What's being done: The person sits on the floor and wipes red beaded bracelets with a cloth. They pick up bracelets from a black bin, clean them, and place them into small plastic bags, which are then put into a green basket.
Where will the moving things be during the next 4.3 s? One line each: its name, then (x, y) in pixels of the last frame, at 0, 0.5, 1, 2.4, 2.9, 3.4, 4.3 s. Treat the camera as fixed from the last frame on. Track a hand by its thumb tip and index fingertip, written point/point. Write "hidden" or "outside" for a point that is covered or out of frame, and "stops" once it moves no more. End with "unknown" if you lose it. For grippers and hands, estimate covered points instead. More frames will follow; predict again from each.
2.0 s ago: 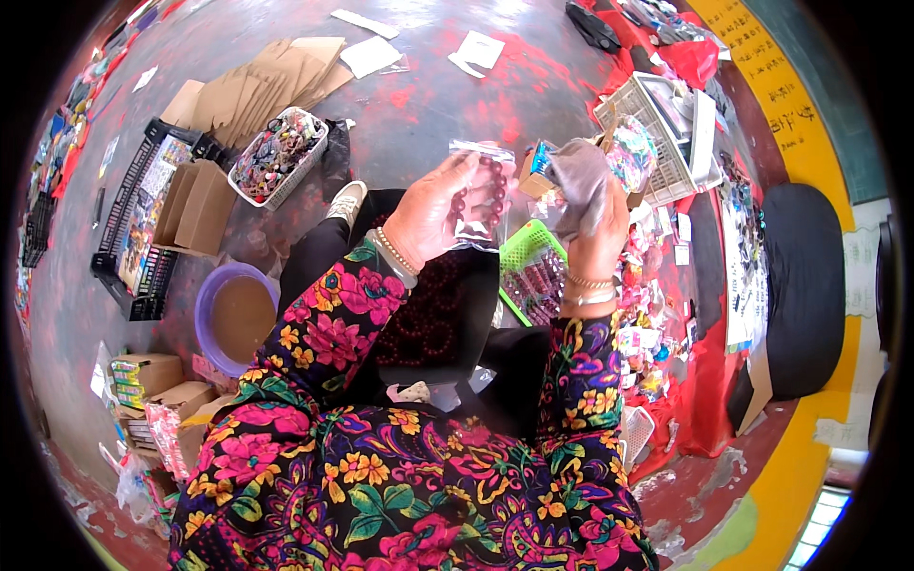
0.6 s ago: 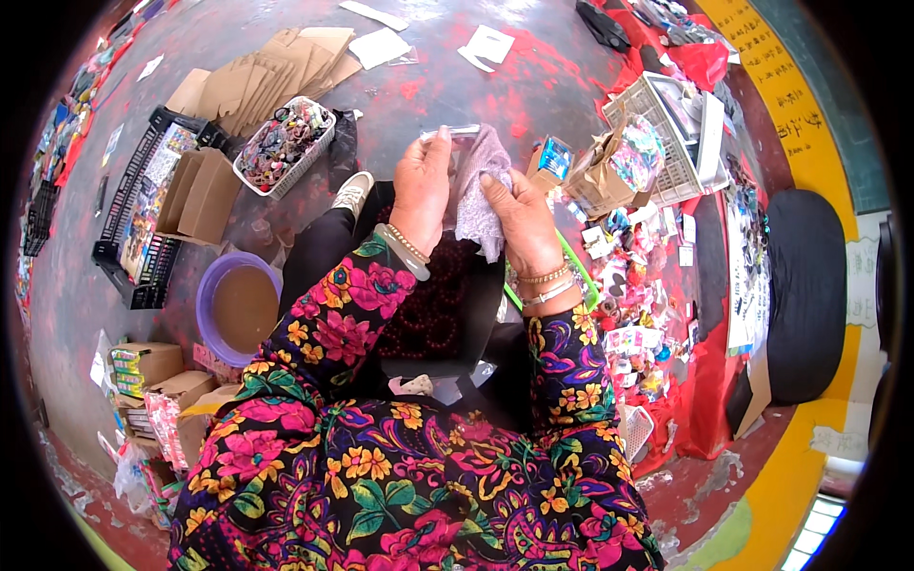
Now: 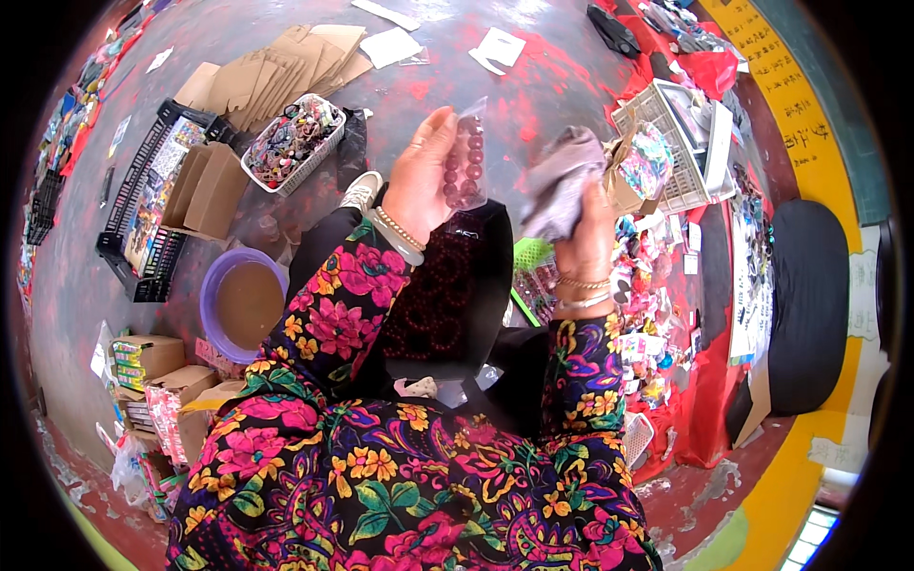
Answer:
lilac cloth: (561, 180) (485, 176) (464, 186) (448, 203) (551, 175) (566, 179) (613, 241)
red bead bracelet in clear bag: (466, 157) (467, 185) hidden (468, 150) (503, 216) (506, 203) (415, 223)
left hand: (450, 122)/(467, 119) (463, 140)/(509, 145) (469, 164)/(502, 155) (451, 139)/(472, 120) (501, 194)/(520, 166) (495, 195)/(501, 185) (410, 226)/(407, 227)
right hand: (587, 175)/(565, 164) (493, 190)/(513, 150) (478, 200)/(489, 152) (468, 229)/(451, 203) (575, 173)/(572, 149) (595, 171)/(600, 163) (636, 223)/(621, 212)

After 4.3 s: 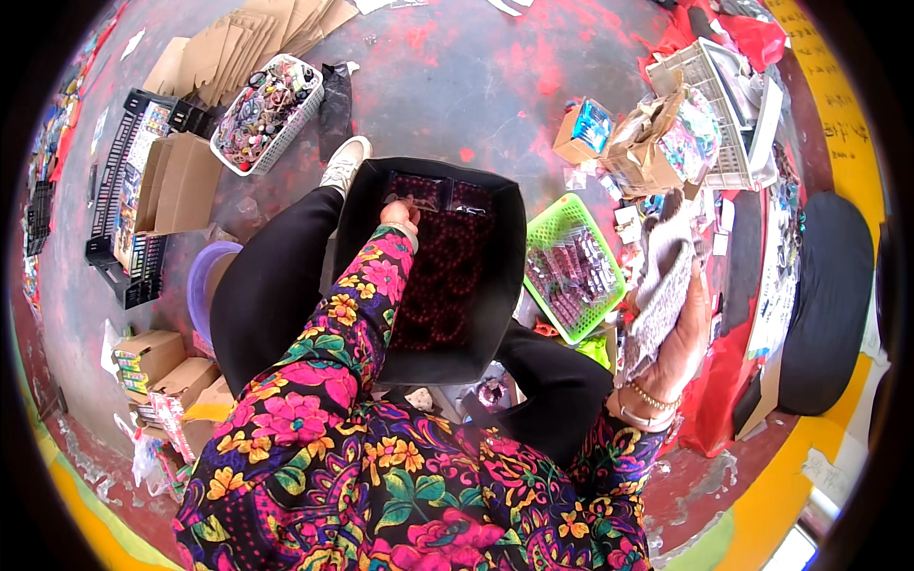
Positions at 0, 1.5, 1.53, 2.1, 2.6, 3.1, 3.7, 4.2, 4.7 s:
lilac cloth: (661, 285) hidden hidden (542, 269) (590, 370) (645, 279) (544, 217) (517, 246) (637, 210)
red bead bracelet in clear bag: hidden hidden hidden hidden (570, 256) (493, 209) (511, 281) (488, 303) (494, 210)
left hand: (409, 195)/(407, 196) (481, 205)/(496, 203) (493, 205)/(508, 203) (490, 215)/(505, 215) (525, 208)/(592, 175) (441, 123)/(528, 126) (519, 202)/(567, 223) (537, 253)/(563, 214) (495, 179)/(525, 153)
right hand: (695, 268)/(678, 245) (541, 291)/(539, 282) (541, 288)/(538, 279) (563, 272)/(560, 267) (642, 298)/(605, 274) (717, 274)/(695, 219) (573, 169)/(574, 155) (568, 213)/(574, 173) (677, 187)/(664, 166)

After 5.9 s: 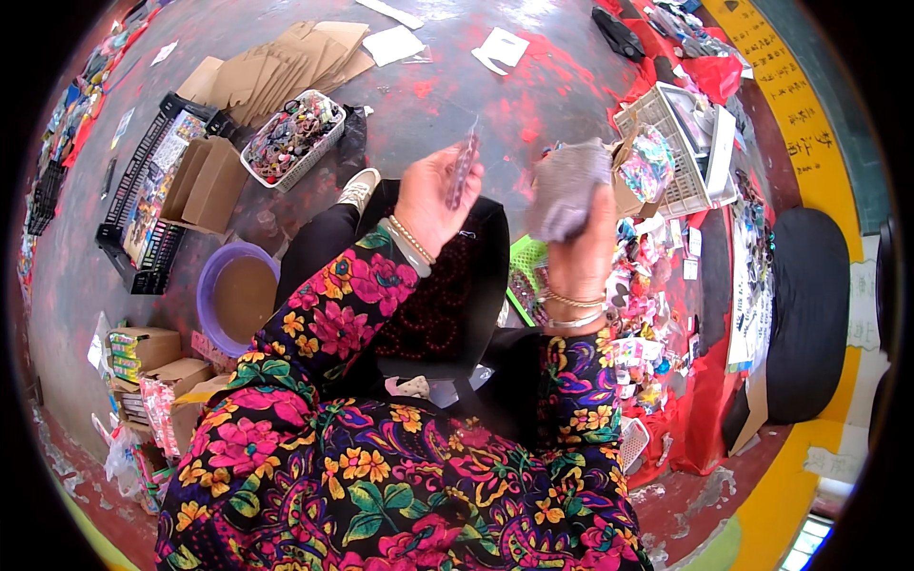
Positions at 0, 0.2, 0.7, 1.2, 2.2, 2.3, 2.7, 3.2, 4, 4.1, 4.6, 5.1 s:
lilac cloth: (567, 188) (471, 186) (500, 158) (417, 197) (534, 175) (545, 187) (516, 174) (442, 201) (549, 221) (548, 223) (551, 213) (580, 212)
red bead bracelet in clear bag: (463, 167) (466, 176) (474, 204) (488, 171) (502, 234) (508, 232) (492, 208) (484, 155) (504, 208) (503, 210) (508, 215) (489, 195)
left hand: (451, 147)/(470, 141) (458, 163)/(491, 158) (470, 153)/(512, 157) (452, 150)/(493, 143) (504, 213)/(540, 202) (502, 212)/(541, 201) (477, 172)/(513, 162) (451, 141)/(487, 138) (503, 188)/(523, 173) (505, 189)/(523, 176) (514, 194)/(534, 180) (493, 179)/(512, 161)
right hand: (597, 189)/(582, 165) (479, 210)/(486, 171) (501, 193)/(509, 158) (447, 228)/(436, 193) (547, 168)/(541, 163) (566, 167)/(554, 164) (535, 177)/(537, 156) (471, 214)/(465, 192) (553, 190)/(552, 171) (553, 190)/(551, 174) (563, 185)/(566, 175) (615, 186)/(598, 172)

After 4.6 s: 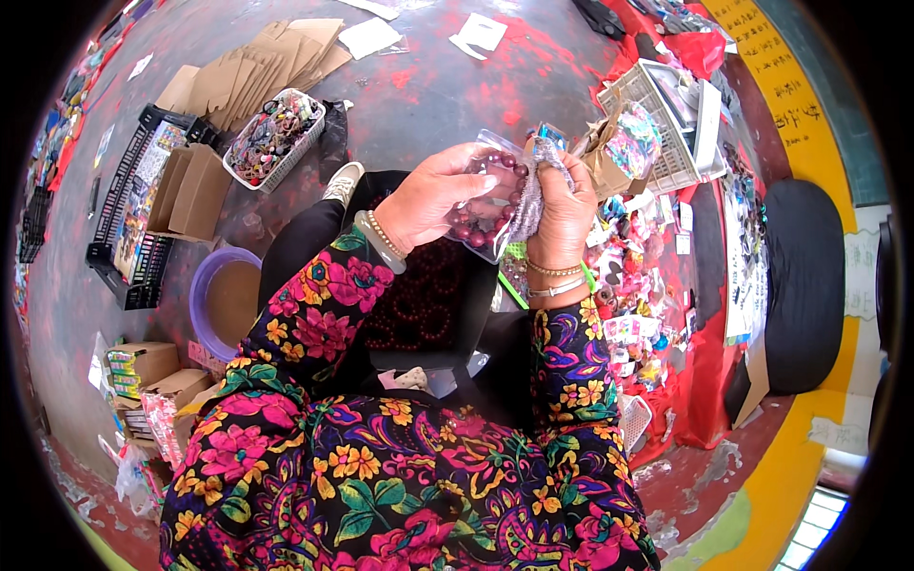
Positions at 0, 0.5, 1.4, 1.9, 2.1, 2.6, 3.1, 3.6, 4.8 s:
lilac cloth: (533, 193) (564, 189) (568, 192) (539, 205) (532, 214) (513, 218) (501, 213) (513, 223) (627, 268)
red bead bracelet in clear bag: (488, 197) (467, 178) (449, 174) (402, 248) (392, 243) (395, 242) (379, 246) (394, 242) (397, 235)
left hand: (493, 175)/(512, 160) (470, 161)/(489, 142) (452, 165)/(448, 161) (394, 247)/(393, 244) (385, 244)/(384, 241) (387, 248)/(383, 242) (364, 255)/(359, 256) (371, 229)/(365, 225) (378, 217)/(376, 208)
right hand: (543, 163)/(547, 153) (599, 161)/(580, 148) (574, 163)/(578, 155) (543, 173)/(544, 163) (540, 179)/(541, 166) (516, 188)/(520, 170) (507, 193)/(511, 174) (517, 199)/(523, 180) (657, 233)/(639, 228)

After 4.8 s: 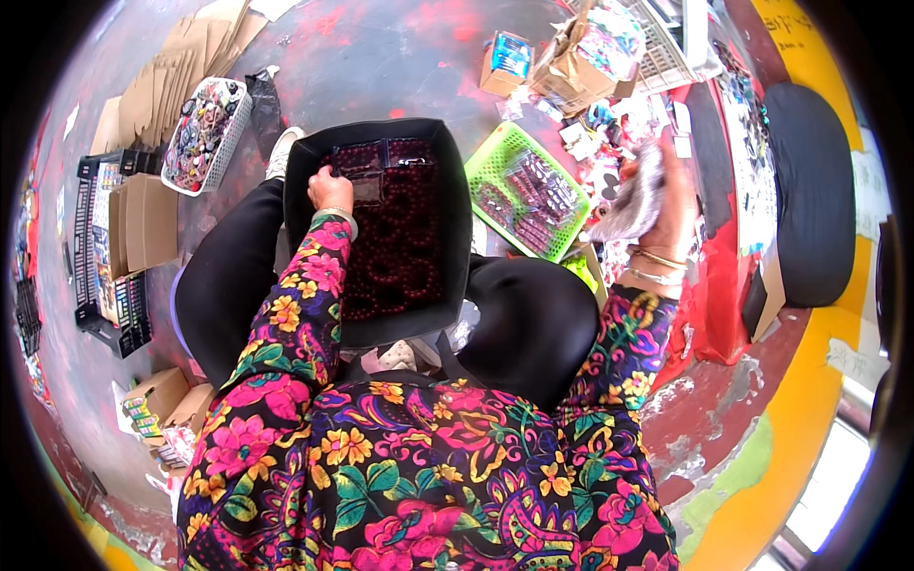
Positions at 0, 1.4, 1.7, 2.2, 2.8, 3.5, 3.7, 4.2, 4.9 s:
lilac cloth: (633, 197) hidden hidden hidden (551, 222) (445, 227) (467, 214) (541, 199) (502, 215)
red bead bracelet in clear bag: hidden hidden hidden hidden (545, 145) (403, 136) (417, 120) (512, 103) (449, 132)
red bead bracelet in clear bag: hidden hidden hidden hidden (527, 166) (360, 164) (342, 160) (361, 200) (368, 270)
left hand: (337, 174)/(333, 165) (409, 157)/(426, 147) (413, 162)/(429, 152) (411, 165)/(429, 153) (433, 166)/(441, 151) (344, 124)/(367, 95) (352, 130)/(363, 94) (370, 176)/(384, 141) (427, 182)/(455, 142)
right hand: (667, 153)/(643, 146) (490, 227)/(493, 213) (494, 222)/(498, 212) (505, 208)/(506, 209) (553, 171)/(542, 170) (420, 158)/(423, 154) (461, 136)/(455, 133) (555, 124)/(546, 112) (497, 135)/(486, 139)

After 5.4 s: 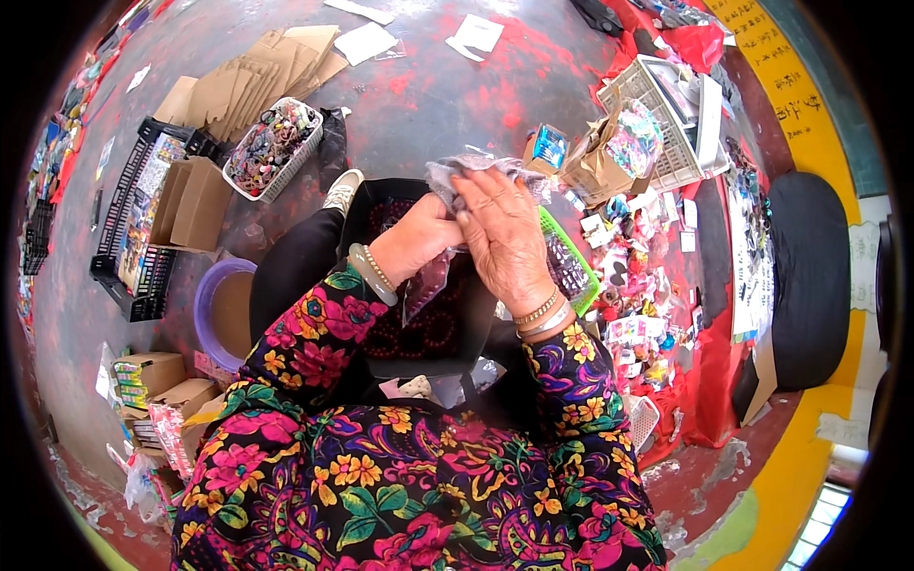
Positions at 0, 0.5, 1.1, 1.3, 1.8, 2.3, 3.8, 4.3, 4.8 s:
lilac cloth: (464, 174) (469, 164) (558, 187) (571, 196) (533, 211) (541, 196) (492, 188) (477, 186) (479, 183)
red bead bracelet in clear bag: (493, 178) (483, 211) (499, 206) (486, 184) (480, 188) (460, 176) hidden hidden hidden
red bead bracelet in clear bag: (426, 284) (422, 285) (416, 282) (417, 274) (422, 274) (416, 267) (432, 286) (426, 277) (423, 266)
left hand: (486, 222)/(488, 207) (481, 225)/(493, 202) (476, 230)/(492, 180) (472, 214)/(482, 169) (475, 214)/(484, 193) (467, 193)/(475, 172) (491, 225)/(507, 196) (477, 210)/(486, 198) (464, 186)/(473, 179)
right hand: (469, 212)/(468, 178) (481, 202)/(482, 179) (581, 172)/(575, 160) (603, 168)/(577, 152) (548, 178)/(540, 172) (573, 179)/(570, 179) (528, 164)/(521, 165) (507, 167)/(509, 184) (509, 171)/(504, 182)

